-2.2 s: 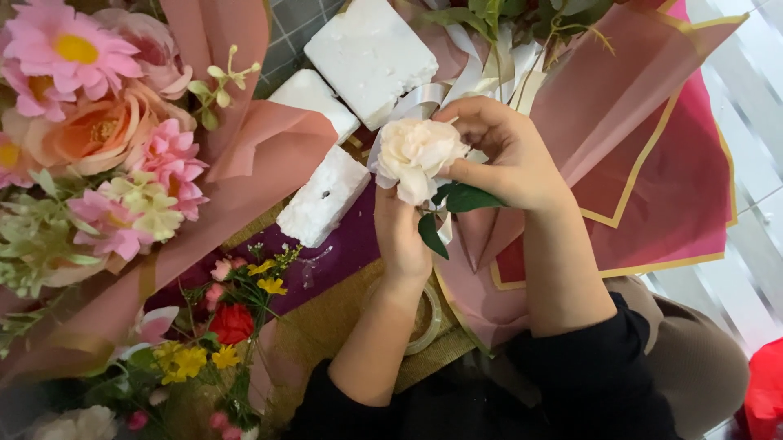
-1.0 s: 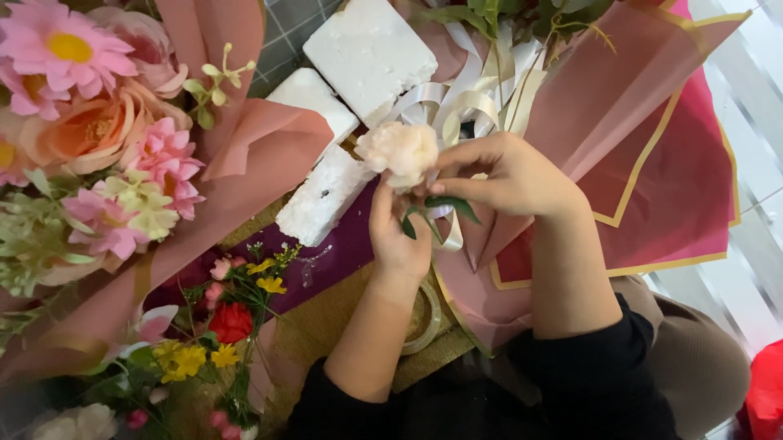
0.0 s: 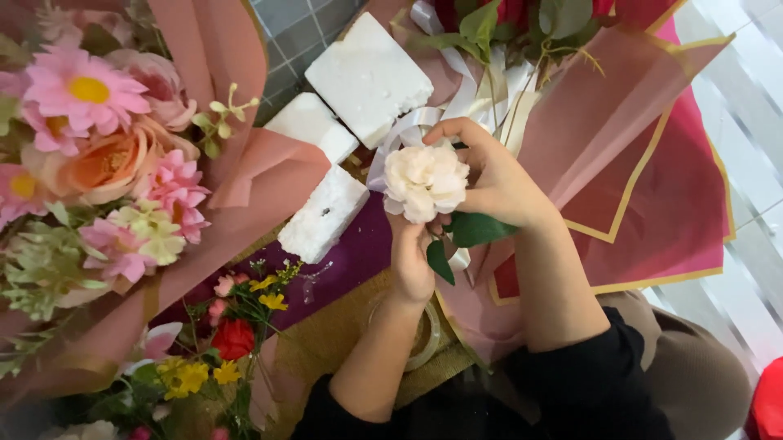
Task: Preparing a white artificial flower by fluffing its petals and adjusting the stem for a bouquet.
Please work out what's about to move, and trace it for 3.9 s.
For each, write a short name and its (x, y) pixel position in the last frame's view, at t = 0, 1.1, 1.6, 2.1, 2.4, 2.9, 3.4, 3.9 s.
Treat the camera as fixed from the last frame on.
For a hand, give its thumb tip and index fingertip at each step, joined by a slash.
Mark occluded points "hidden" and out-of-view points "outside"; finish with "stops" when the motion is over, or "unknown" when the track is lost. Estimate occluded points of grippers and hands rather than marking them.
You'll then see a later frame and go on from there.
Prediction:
white artificial flower with green leaves: (426, 183) (434, 193) (431, 178) (433, 174) (431, 184) (403, 189) (416, 199) (452, 206)
left hand: (424, 200)/(441, 201) (417, 188)/(427, 163) (396, 205)/(417, 201) (423, 191)/(424, 176) (418, 187)/(421, 174) (400, 192)/(416, 184) (412, 191)/(430, 186) (444, 212)/(448, 199)
right hand: (426, 203)/(421, 140) (424, 233)/(407, 143) (415, 197)/(415, 141) (423, 179)/(417, 144) (420, 195)/(403, 178) (459, 177)/(428, 126) (426, 243)/(402, 200) (421, 249)/(397, 171)

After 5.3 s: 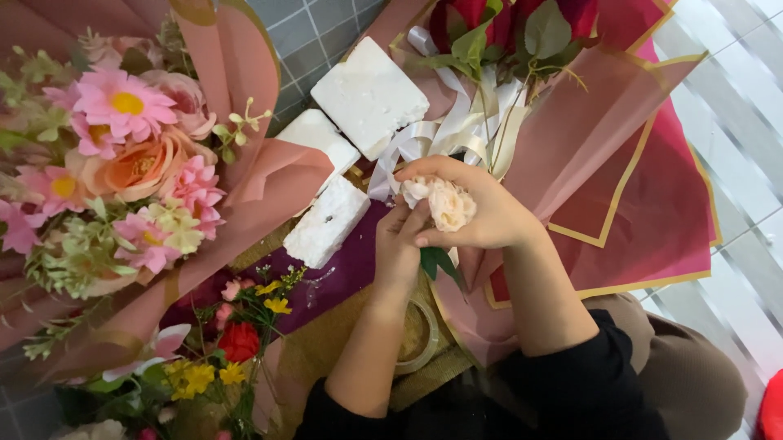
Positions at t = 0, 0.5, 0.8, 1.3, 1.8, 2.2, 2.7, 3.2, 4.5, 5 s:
white artificial flower with green leaves: (445, 205) (449, 199) (445, 193) (450, 206) (449, 209) (445, 195) (444, 212) (452, 227) (421, 215) (429, 214)
left hand: (429, 190)/(433, 214) (405, 204)/(430, 198) (419, 202)/(429, 220) (425, 211)/(441, 218) (445, 217)/(415, 174) (435, 221)/(407, 174) (481, 263)/(435, 180) (482, 265)/(429, 183) (436, 227)/(404, 183) (453, 226)/(406, 177)
right hand: (410, 242)/(397, 174) (408, 200)/(437, 194) (405, 211)/(405, 159) (406, 184)/(431, 211) (411, 181)/(405, 173) (398, 213)/(433, 151) (444, 282)/(435, 134) (529, 268)/(498, 128) (437, 226)/(434, 200) (444, 203)/(433, 185)

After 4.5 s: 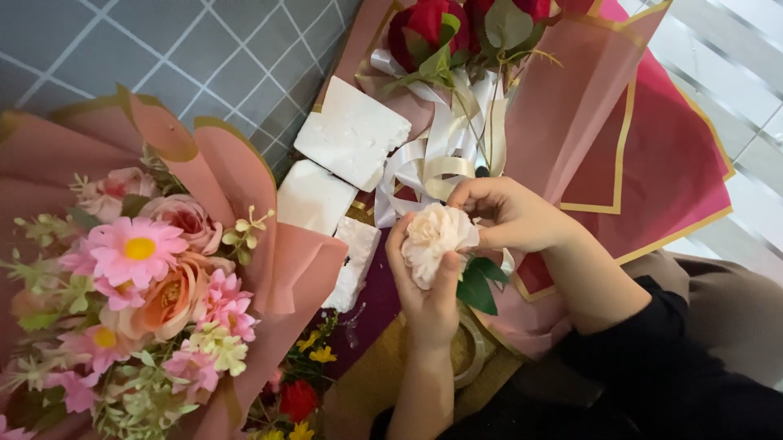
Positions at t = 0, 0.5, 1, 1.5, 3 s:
white artificial flower with green leaves: (438, 242) (446, 240) (445, 251) (416, 260) (437, 244)
left hand: (456, 253)/(412, 216) (471, 243)/(413, 211) (497, 259)/(401, 216) (418, 257)/(423, 248) (455, 243)/(400, 242)
right hand: (456, 248)/(445, 223) (457, 225)/(441, 211) (462, 247)/(456, 234) (485, 274)/(447, 249) (449, 255)/(447, 233)

